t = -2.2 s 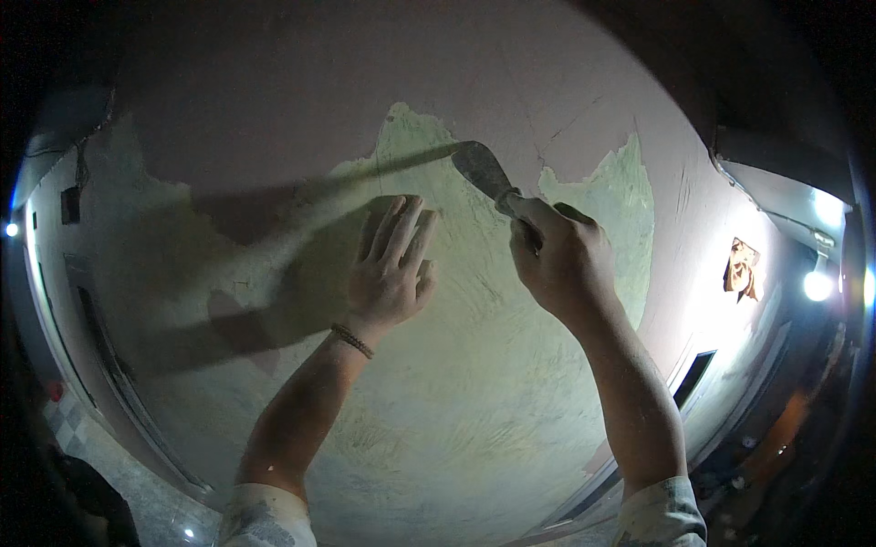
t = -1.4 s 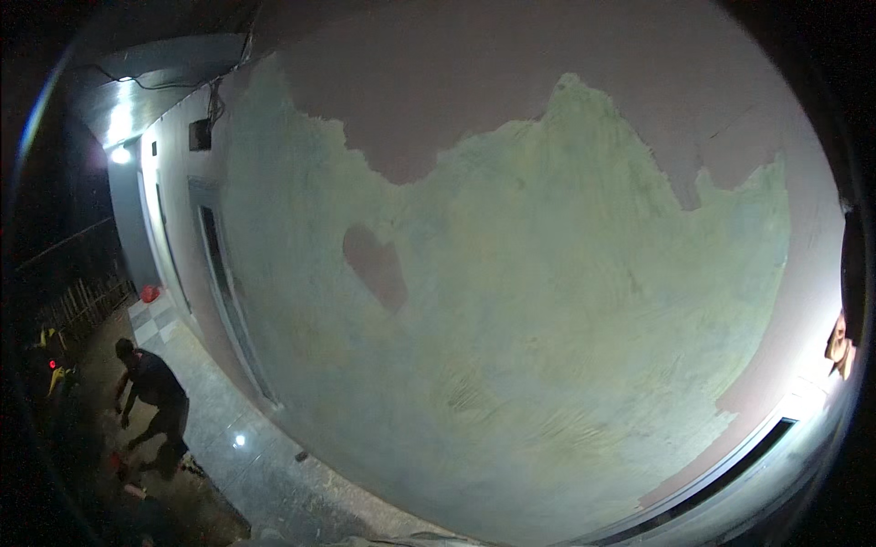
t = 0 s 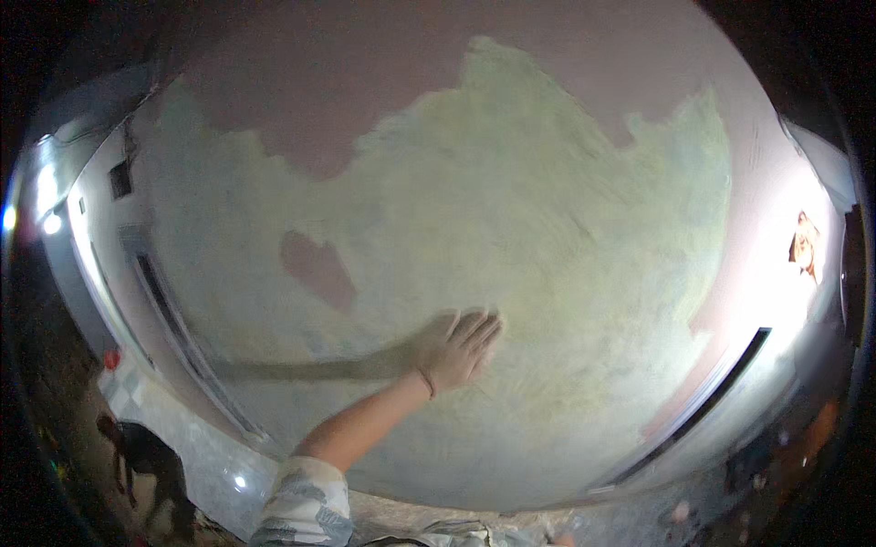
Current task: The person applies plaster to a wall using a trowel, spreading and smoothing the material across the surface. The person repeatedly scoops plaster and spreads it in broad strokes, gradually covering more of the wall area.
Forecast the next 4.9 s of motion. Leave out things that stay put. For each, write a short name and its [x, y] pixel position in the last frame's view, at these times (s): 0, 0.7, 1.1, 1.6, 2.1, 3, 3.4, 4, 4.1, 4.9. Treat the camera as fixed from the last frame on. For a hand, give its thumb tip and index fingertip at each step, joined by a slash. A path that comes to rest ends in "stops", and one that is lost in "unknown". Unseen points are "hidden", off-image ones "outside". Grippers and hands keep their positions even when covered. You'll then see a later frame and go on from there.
metal putty knife: hidden hidden [638, 419] [734, 122] [738, 121] [740, 243] [718, 282] [655, 351] [659, 350] [662, 328]
left hand: [483, 359]/[496, 326] [419, 491]/[414, 487] [455, 377]/[449, 358] [520, 235]/[508, 187] [516, 238]/[495, 188] [528, 236]/[505, 183] [507, 231]/[502, 181] [542, 225]/[555, 176] [571, 206]/[591, 159] unknown
right hand: [542, 520]/[547, 526] outside [629, 442]/[633, 439] [747, 143]/[747, 145] [751, 149]/[753, 149] [743, 269]/[742, 279] [718, 310]/[720, 320] [653, 377]/[653, 373] [656, 376]/[660, 361] [646, 371]/[661, 352]

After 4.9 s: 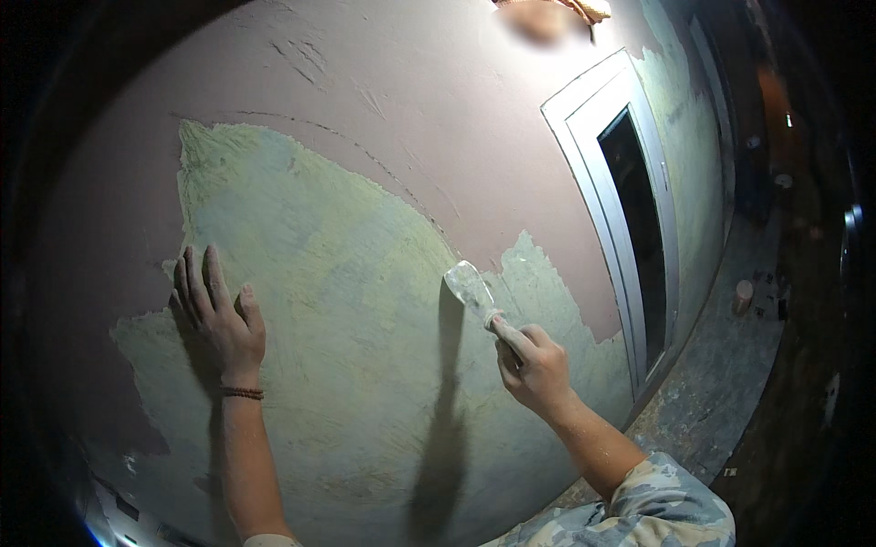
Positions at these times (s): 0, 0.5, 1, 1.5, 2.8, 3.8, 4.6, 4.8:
metal putty knife: [479, 299] [486, 305] [467, 277] [467, 281] [412, 206] [385, 175] [389, 171] [381, 161]
right hand: [504, 354]/[496, 326] [509, 347]/[499, 318] [500, 328]/[488, 301] [491, 315]/[477, 287] [455, 251]/[435, 226] [439, 224]/[411, 192] [430, 202]/[411, 187] [432, 191]/[408, 176]

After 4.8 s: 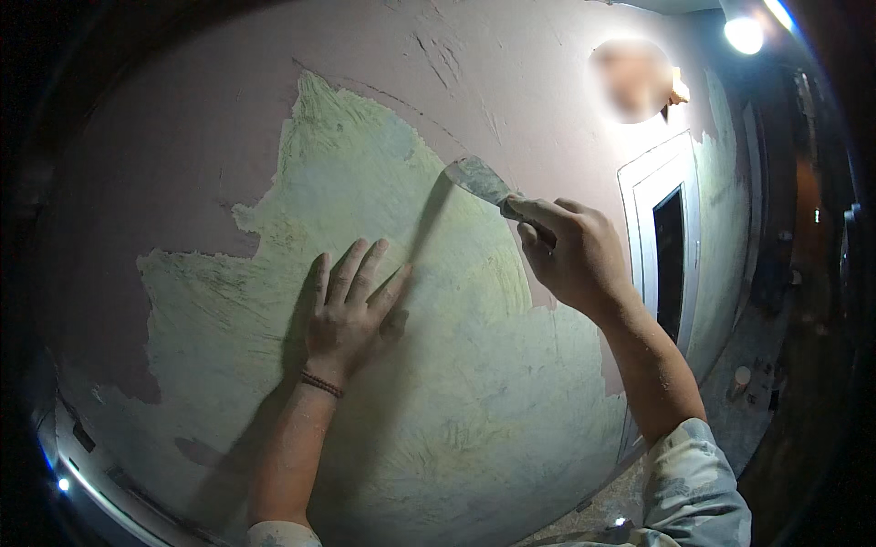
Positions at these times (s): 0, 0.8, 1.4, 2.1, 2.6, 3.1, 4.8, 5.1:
metal putty knife: [491, 189] [491, 199] [472, 179] [459, 167] [479, 193] [472, 162] [477, 195] [446, 155]
right hand: [532, 232]/[513, 211] [529, 240]/[508, 218] [518, 224]/[496, 204] [502, 219]/[484, 198] [515, 224]/[496, 211] [525, 203]/[501, 192] [506, 218]/[490, 199] [493, 210]/[476, 190]

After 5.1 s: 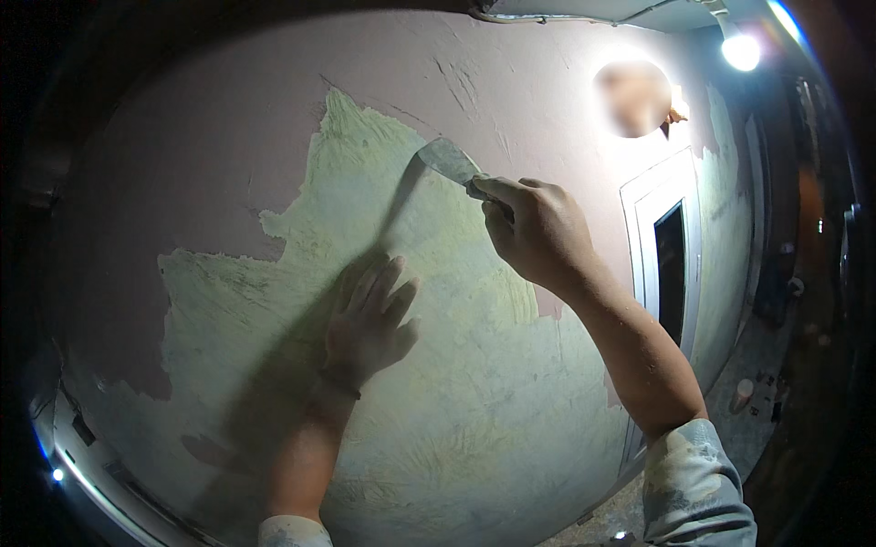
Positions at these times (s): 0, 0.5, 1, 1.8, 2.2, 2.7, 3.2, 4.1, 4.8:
metal putty knife: [460, 168] [471, 209] [456, 177] [448, 151] [494, 187] [497, 200] [486, 177] [486, 174] [480, 163]
right hand: [502, 219]/[487, 200] [497, 232]/[483, 215] [494, 226]/[479, 207] [491, 199]/[473, 178] [531, 219]/[519, 210] [531, 235]/[515, 211] [525, 219]/[508, 201] [531, 205]/[513, 195] [526, 196]/[507, 190]

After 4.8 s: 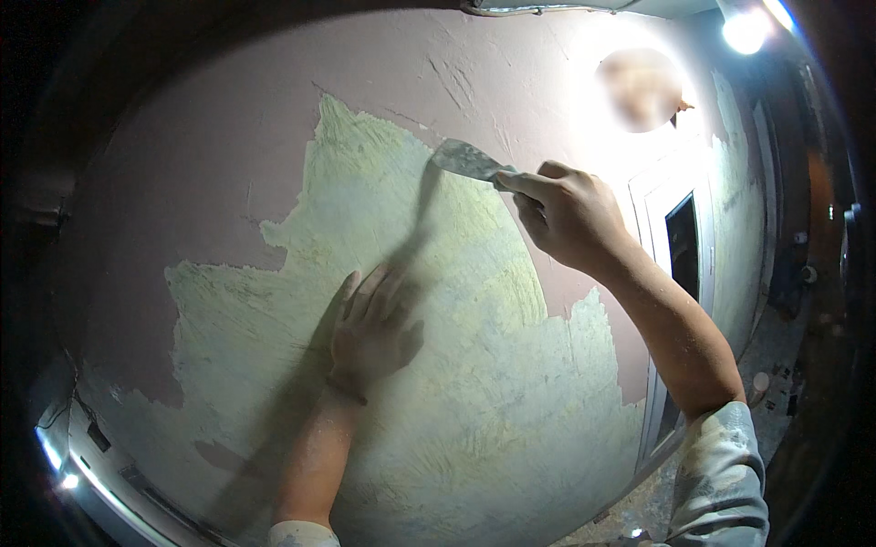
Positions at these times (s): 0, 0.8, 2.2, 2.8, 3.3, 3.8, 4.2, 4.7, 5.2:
metal putty knife: [479, 165] [493, 193] [474, 169] [463, 161] [457, 160] [449, 147] [459, 152] [421, 133] [431, 159]
right hand: [528, 199]/[509, 192] [533, 225]/[514, 210] [519, 205]/[500, 191] [507, 200]/[489, 187] [494, 186]/[477, 178] [497, 171]/[479, 162] [498, 173]/[481, 163] [476, 157]/[455, 145] [485, 199]/[462, 179]

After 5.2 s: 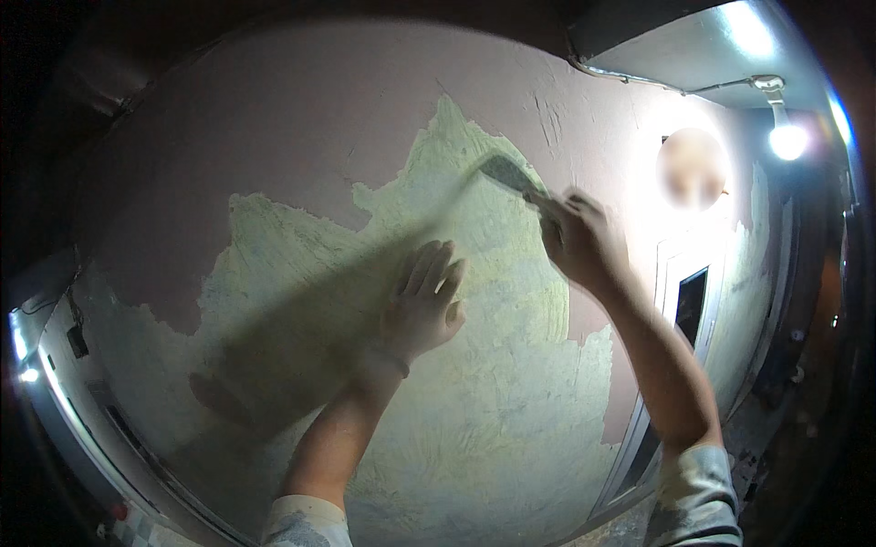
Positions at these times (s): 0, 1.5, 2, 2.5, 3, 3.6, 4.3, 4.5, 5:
metal putty knife: [515, 178] hidden [454, 523] [253, 337] [234, 189] [228, 193] [221, 241] [220, 252] [224, 193]
left hand: [459, 303]/[461, 266] outside [444, 534]/[439, 521] [254, 343]/[245, 332] [227, 199]/[220, 211] [223, 204]/[214, 216] [216, 253]/[206, 267] [215, 267]/[206, 280] [217, 207]/[213, 218]
right hand: [550, 224]/[535, 202] [528, 538]/[533, 532] [466, 535]/[466, 524] [329, 355]/[323, 326] [305, 300]/[294, 264] [312, 304]/[299, 272] [366, 244]/[354, 208] [395, 212]/[384, 178] [397, 216]/[388, 180]

